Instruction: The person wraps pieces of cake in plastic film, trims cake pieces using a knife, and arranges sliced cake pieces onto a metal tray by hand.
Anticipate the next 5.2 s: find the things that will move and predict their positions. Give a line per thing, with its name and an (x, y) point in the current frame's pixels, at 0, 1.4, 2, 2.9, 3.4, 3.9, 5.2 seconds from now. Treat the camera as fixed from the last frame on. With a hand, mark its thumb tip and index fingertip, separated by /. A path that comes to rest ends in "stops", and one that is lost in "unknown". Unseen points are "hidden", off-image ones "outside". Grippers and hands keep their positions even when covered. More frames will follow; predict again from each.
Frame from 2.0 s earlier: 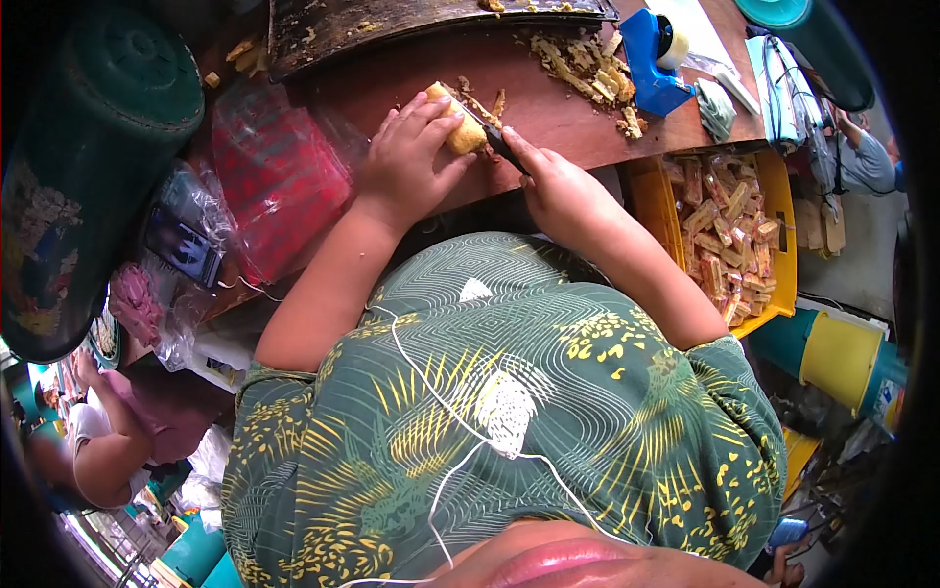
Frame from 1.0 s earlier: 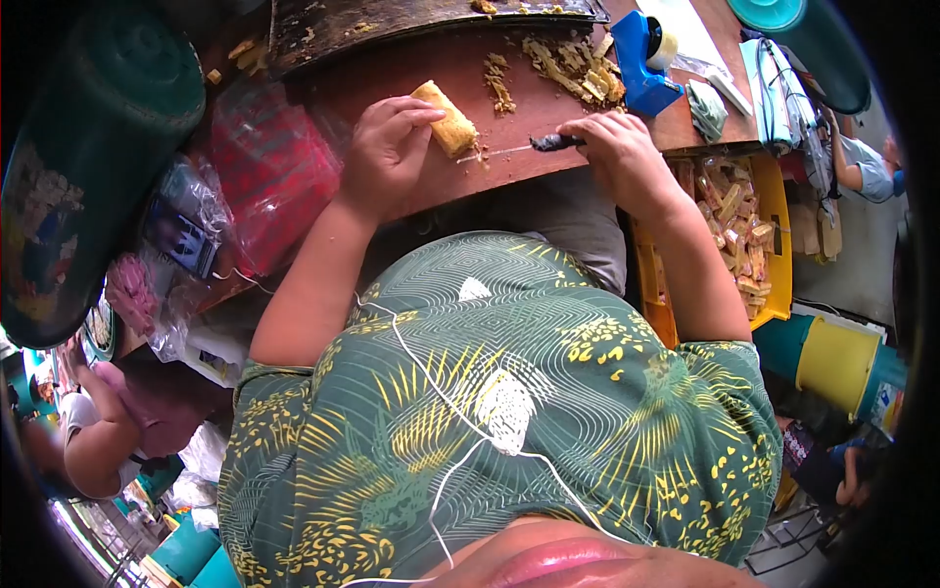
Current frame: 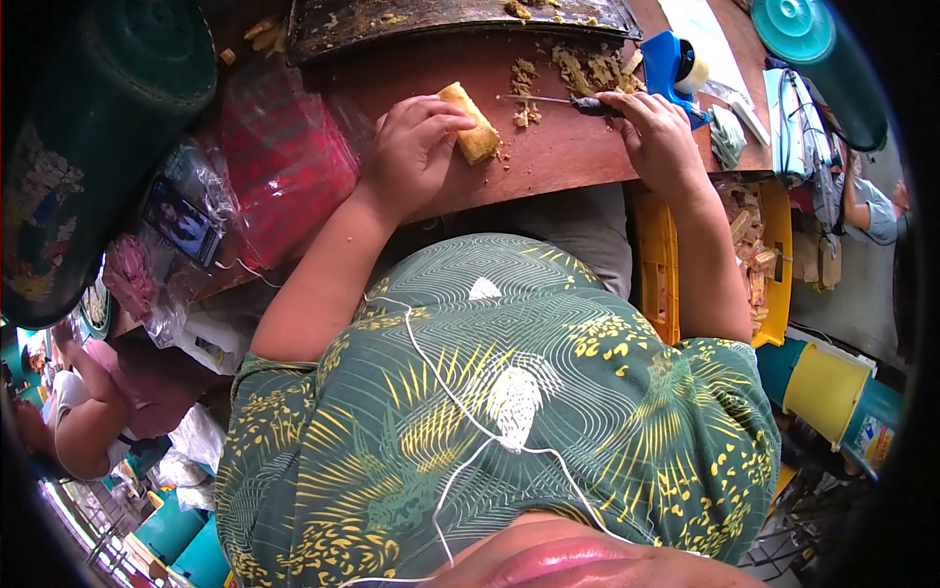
black-handled knife: (576, 103) (538, 128) (529, 129) (526, 131) (527, 134) (546, 136) (533, 155)
left hand: (450, 132)/(466, 125) (440, 148)/(473, 148) (442, 150)/(474, 149) (442, 152)/(476, 151) (443, 157)/(472, 159) (428, 166)/(460, 163) (434, 137)/(429, 123)
right hand: (623, 121)/(602, 95) (587, 118)/(560, 106) (576, 118)/(547, 107) (575, 121)/(544, 110) (577, 123)/(543, 112) (601, 124)/(567, 112) (572, 175)/(565, 150)

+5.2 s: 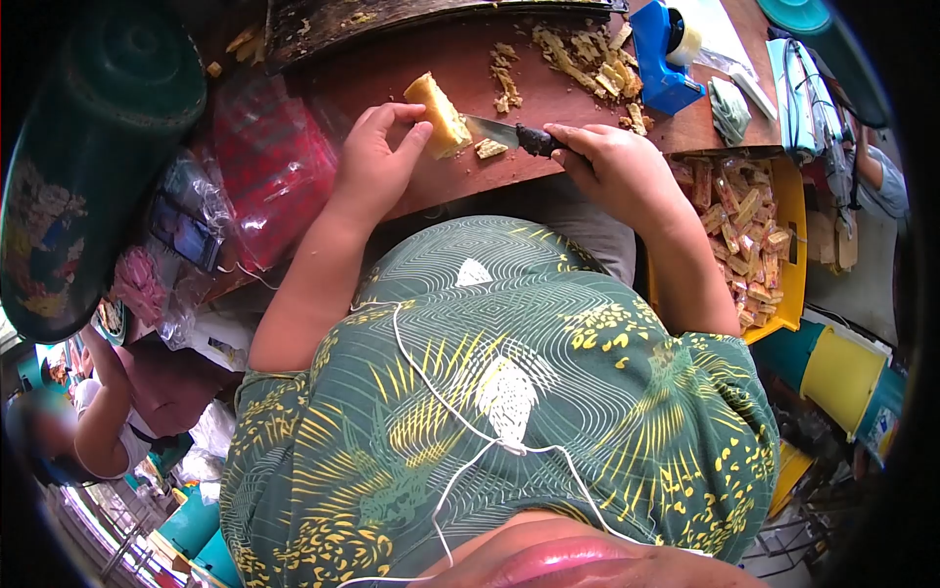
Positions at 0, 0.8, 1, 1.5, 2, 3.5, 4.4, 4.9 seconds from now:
yellow layered cake piece: (439, 115) (392, 123) (398, 122) (407, 123) (407, 122) (434, 137) (383, 106) (384, 101)
black-handled knife: (521, 137) (532, 122) (521, 144) (537, 128) (538, 126) (530, 122) (525, 112) (512, 142)
left hand: (423, 126)/(418, 113) (375, 141)/(378, 85) (382, 145)/(381, 85) (407, 145)/(391, 86) (406, 145)/(391, 85) (441, 156)/(440, 138) (357, 112)/(373, 86) (359, 106)/(378, 85)
right hand: (562, 154)/(555, 130) (584, 159)/(570, 122) (584, 171)/(567, 135) (588, 162)/(573, 128) (590, 159)/(576, 126) (561, 160)/(560, 132) (555, 157)/(554, 129) (550, 178)/(545, 147)

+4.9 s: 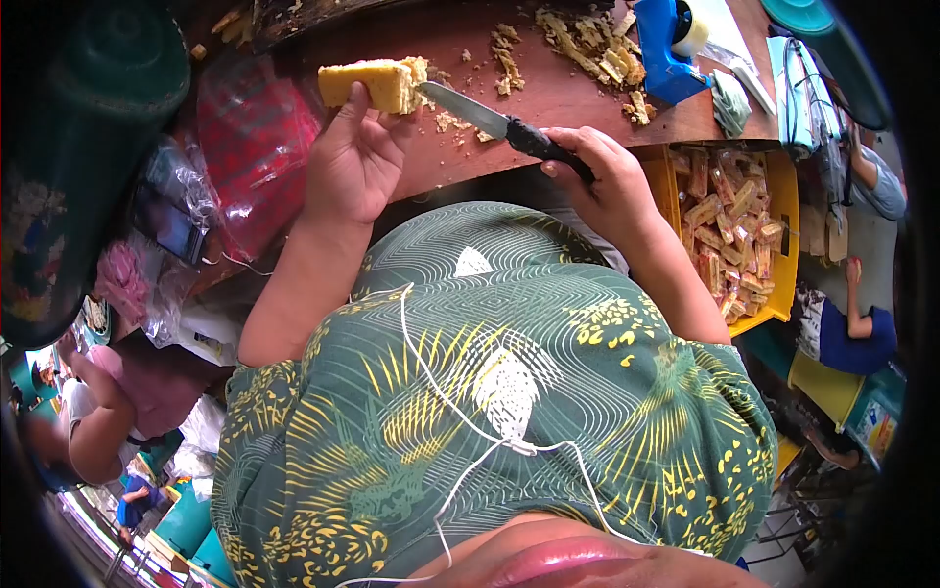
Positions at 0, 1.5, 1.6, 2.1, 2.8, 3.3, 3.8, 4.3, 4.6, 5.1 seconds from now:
yellow layered cake piece: (373, 84) (365, 85) (363, 85) (358, 86) (321, 77) (320, 77) (340, 71) stops
black-handled knife: (510, 129) (517, 118) (508, 129) (513, 125) (488, 183) (490, 166) (554, 99) (533, 125) (550, 116) (516, 135)
left hand: (346, 90)/(367, 68) (343, 93)/(359, 73) (342, 91)/(360, 72) (339, 92)/(353, 71) (303, 83)/(313, 69) (306, 83)/(306, 66) (326, 74)/(333, 57) stops
right hand: (549, 168)/(545, 135) (553, 157)/(550, 125) (551, 164)/(548, 132) (549, 163)/(547, 131) (539, 202)/(526, 184) (548, 195)/(524, 169) (596, 145)/(583, 118) (587, 166)/(567, 137) (601, 163)/(581, 130) (570, 173)/(551, 144)

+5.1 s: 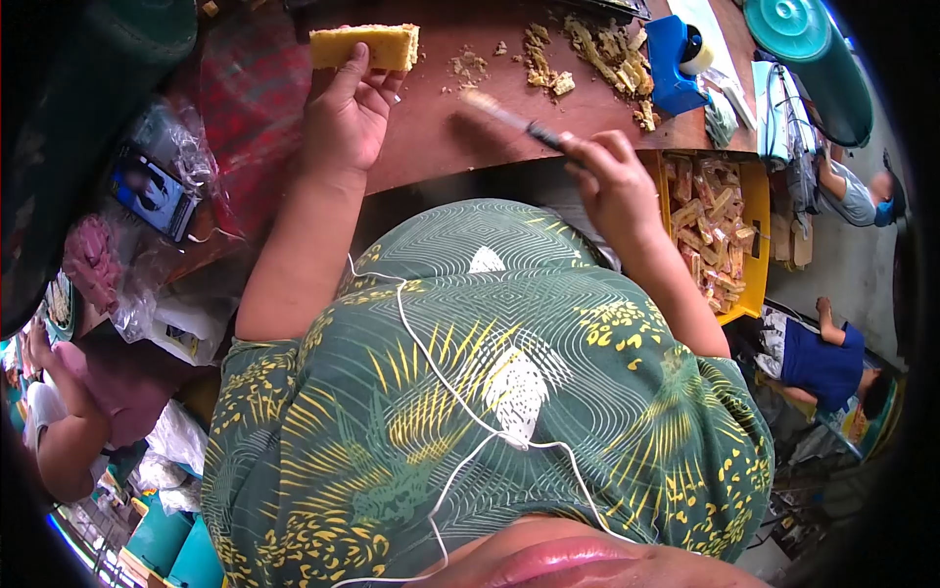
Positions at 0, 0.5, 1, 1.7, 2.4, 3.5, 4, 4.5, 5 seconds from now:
black-handled knife: (532, 128) (506, 135) (516, 109) (490, 118) (513, 92) (496, 102) (521, 70) (485, 91) (598, 70)
right hand: (579, 168)/(566, 139) (563, 167)/(544, 141) (567, 148)/(550, 122) (543, 149)/(529, 127) (563, 129)/(552, 104) (548, 138)/(531, 109) (561, 105)/(550, 78) (536, 128)/(526, 101) (619, 111)/(618, 86)

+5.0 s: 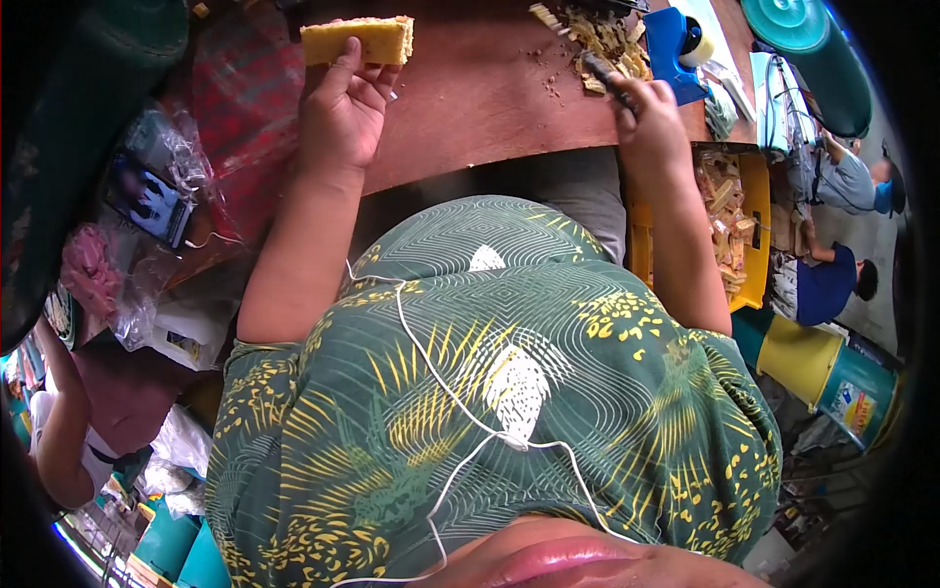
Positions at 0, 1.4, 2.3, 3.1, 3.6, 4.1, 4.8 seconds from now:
black-handled knife: (590, 62) (578, 80) (562, 157) (586, 154) (575, 165) (525, 140) (592, 75)
right hand: (612, 103)/(611, 78) (605, 114)/(599, 88) (601, 195)/(593, 164) (614, 194)/(607, 167) (608, 201)/(605, 175) (572, 175)/(556, 150) (616, 111)/(612, 84)

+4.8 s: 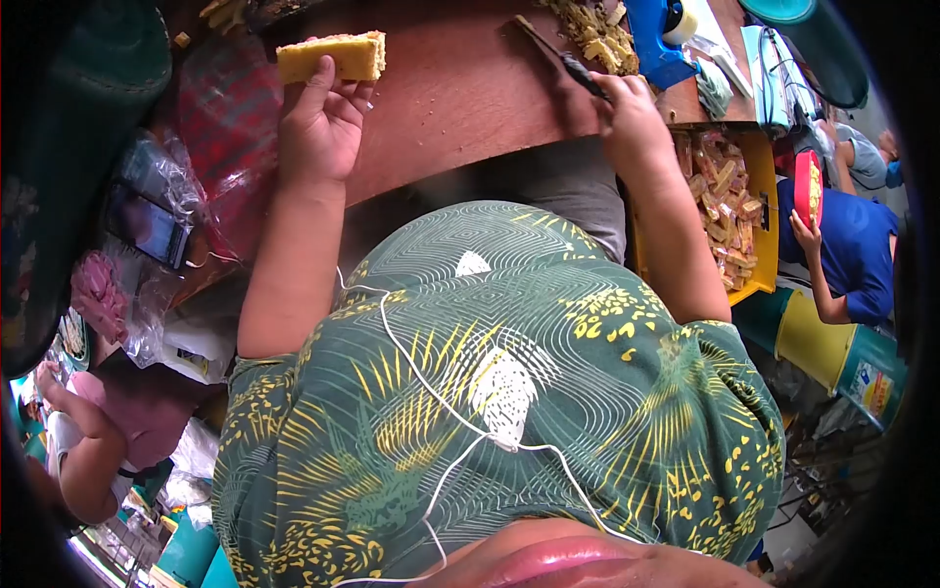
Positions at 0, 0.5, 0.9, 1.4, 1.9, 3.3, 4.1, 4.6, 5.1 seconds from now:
yellow layered cake piece: (332, 57) (330, 58) (320, 63) (322, 63) (315, 66) (310, 71) (426, 43) (571, 103) (560, 78)
black-handled knife: (567, 62) (619, 72) (667, 68) (659, 63) stops
left hand: (322, 62)/(318, 41) (320, 61)/(316, 39) (306, 69)/(306, 45) (312, 71)/(309, 44) (303, 73)/(302, 48) (304, 77)/(295, 51) (457, 69)/(424, 7) (593, 69)/outside (466, 25)/outside
right hand: (599, 97)/(591, 69) (626, 103)/(628, 83) (667, 115)/(674, 88) (659, 112)/(670, 84) (608, 335)/(614, 332) (601, 310)/(606, 297) (457, 80)/(482, 35) (647, 84)/(668, 70) (551, 106)/(575, 86)

